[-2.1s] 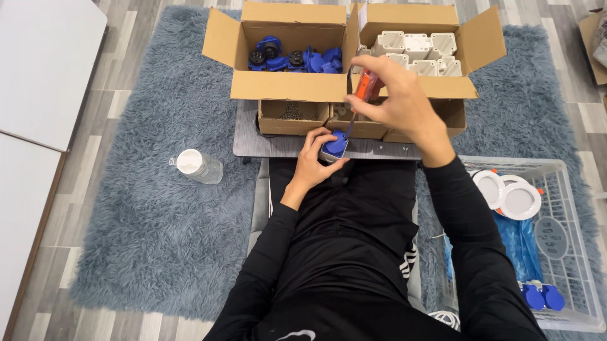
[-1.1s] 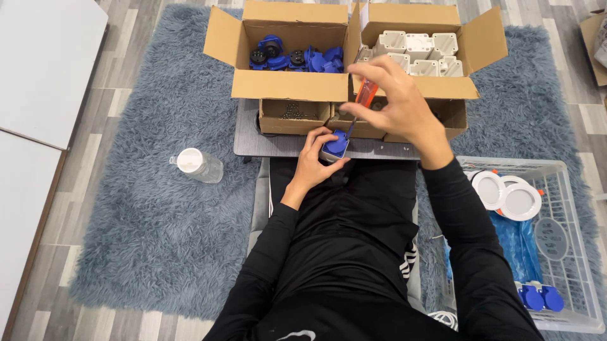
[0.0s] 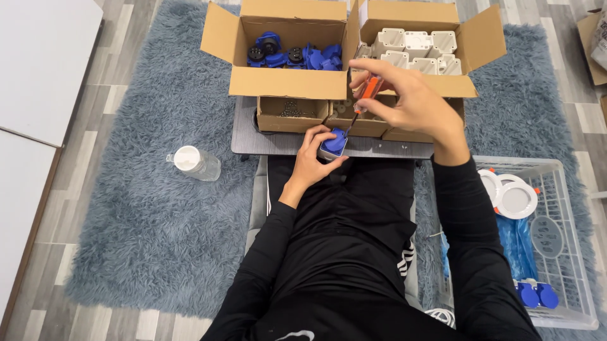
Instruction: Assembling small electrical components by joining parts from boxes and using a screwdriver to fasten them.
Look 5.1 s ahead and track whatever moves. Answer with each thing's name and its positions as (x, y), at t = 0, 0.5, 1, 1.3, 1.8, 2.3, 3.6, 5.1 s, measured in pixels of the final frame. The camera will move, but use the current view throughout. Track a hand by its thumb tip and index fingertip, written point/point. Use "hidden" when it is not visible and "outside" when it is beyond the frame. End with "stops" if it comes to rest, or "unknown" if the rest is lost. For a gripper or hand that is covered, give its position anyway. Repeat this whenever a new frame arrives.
orange-handled screwdriver: (364, 100) (361, 103) (361, 100) (370, 94) (339, 103) (363, 102) (388, 111) (368, 99)
left hand: (345, 159)/(335, 137) (347, 159)/(335, 137) (348, 158)/(335, 137) (347, 158)/(335, 136) (341, 154)/(328, 138) (305, 113)/(296, 97) (315, 132)/(313, 125) (344, 158)/(335, 138)
right hand: (363, 107)/(352, 64) (355, 110)/(344, 76) (349, 102)/(364, 63) (371, 86)/(399, 47) (338, 106)/(355, 90) (377, 101)/(397, 88) (408, 111)/(433, 90) (377, 103)/(372, 53)

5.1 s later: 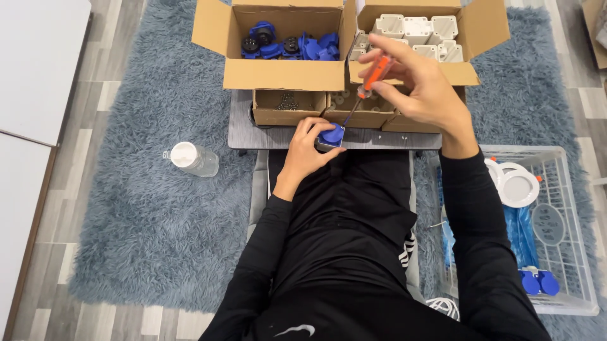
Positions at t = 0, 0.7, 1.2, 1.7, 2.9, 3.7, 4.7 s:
orange-handled screwdriver: (367, 88) (362, 86) (362, 82) (360, 83) (357, 85) (353, 85) (359, 88)
right hand: (376, 92)/(371, 39) (372, 90)/(357, 37) (345, 80)/(361, 35) (357, 90)/(356, 42) (365, 93)/(352, 36) (364, 91)/(350, 40) (359, 94)/(350, 48)

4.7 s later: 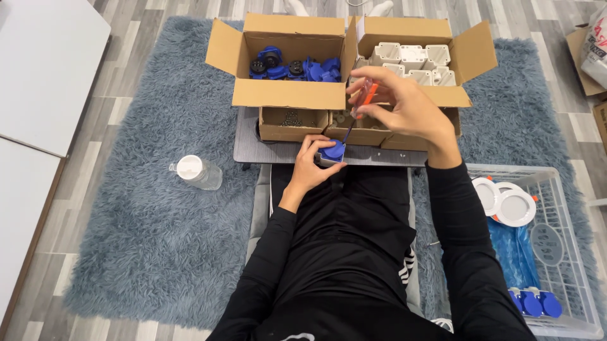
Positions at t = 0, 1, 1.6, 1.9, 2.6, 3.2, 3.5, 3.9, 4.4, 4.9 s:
right hand: (360, 111)/(352, 70) (352, 110)/(352, 71) (359, 116)/(348, 74) (344, 102)/(354, 66) (351, 108)/(350, 71) (360, 113)/(353, 72) (347, 100)/(357, 67) (364, 114)/(348, 76) (344, 103)/(352, 69) (348, 106)/(356, 69)

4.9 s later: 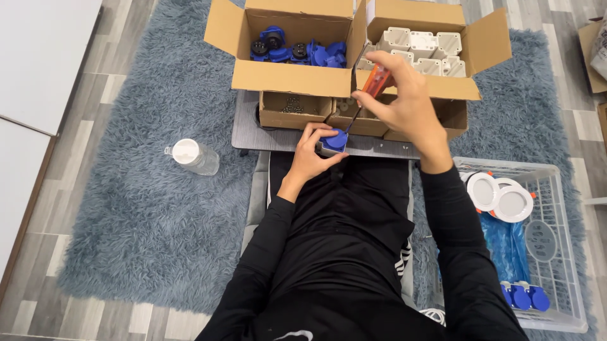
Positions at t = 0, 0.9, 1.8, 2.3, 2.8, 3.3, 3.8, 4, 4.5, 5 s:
orange-handled screwdriver: (368, 94) (367, 91) (341, 97) (356, 97) (377, 95) (379, 95) (387, 93) (392, 94) (413, 98) (401, 96)
small metal screw: hidden hidden hidden hidden hidden (306, 100) (307, 100) (311, 103) (345, 138) (357, 134)
left hand: (345, 155)/(336, 135) (345, 156)/(337, 135) (346, 157)/(340, 135) (331, 128)/(323, 113) (307, 106)/(307, 96) (304, 104)/(306, 100) (303, 105)/(306, 99) (306, 108)/(310, 102) (343, 148)/(344, 129) (346, 159)/(346, 132)
right hand: (357, 94)/(369, 55) (356, 91)/(367, 53) (338, 98)/(352, 86) (367, 94)/(385, 84) (402, 90)/(422, 80) (405, 89)/(424, 80) (421, 87)/(438, 79) (425, 87)/(444, 77) (431, 81)/(477, 46) (408, 83)/(436, 51)

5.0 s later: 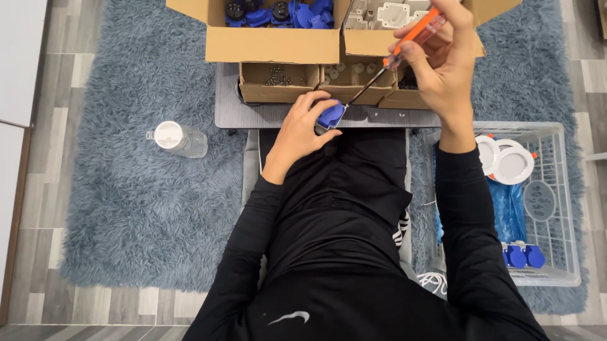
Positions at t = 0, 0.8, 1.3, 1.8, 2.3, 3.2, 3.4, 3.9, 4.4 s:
orange-handled screwdriver: (394, 59) (374, 54) (370, 66) (372, 59) (364, 68) (363, 70) (366, 62) (360, 73) (366, 63)
right hand: (402, 43)/(434, 1) (366, 52)/(383, 4) (378, 72)/(376, 8) (353, 57)/(376, 6) (364, 77)/(361, 21) (357, 76)/(359, 21) (348, 63)/(362, 17) (365, 81)/(355, 31) (351, 55)/(364, 13)

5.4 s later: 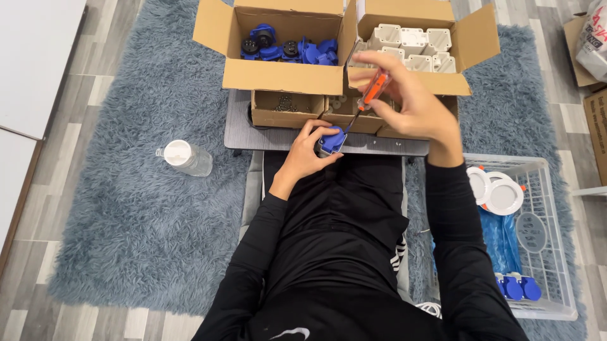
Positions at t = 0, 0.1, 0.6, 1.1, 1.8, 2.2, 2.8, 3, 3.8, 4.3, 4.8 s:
orange-handled screwdriver: (366, 100) (367, 102) (372, 96) (367, 101) (367, 100) (372, 91) (373, 87) (373, 88) (374, 91) (371, 91) (368, 98)
right hand: (375, 107)/(360, 59) (378, 107)/(362, 57) (352, 90)/(368, 57) (375, 107)/(367, 64) (377, 106)/(368, 60) (355, 85)/(375, 52) (360, 84)/(374, 47) (356, 83)/(379, 45) (356, 89)/(372, 51) (360, 94)/(373, 51) (372, 104)/(366, 56)

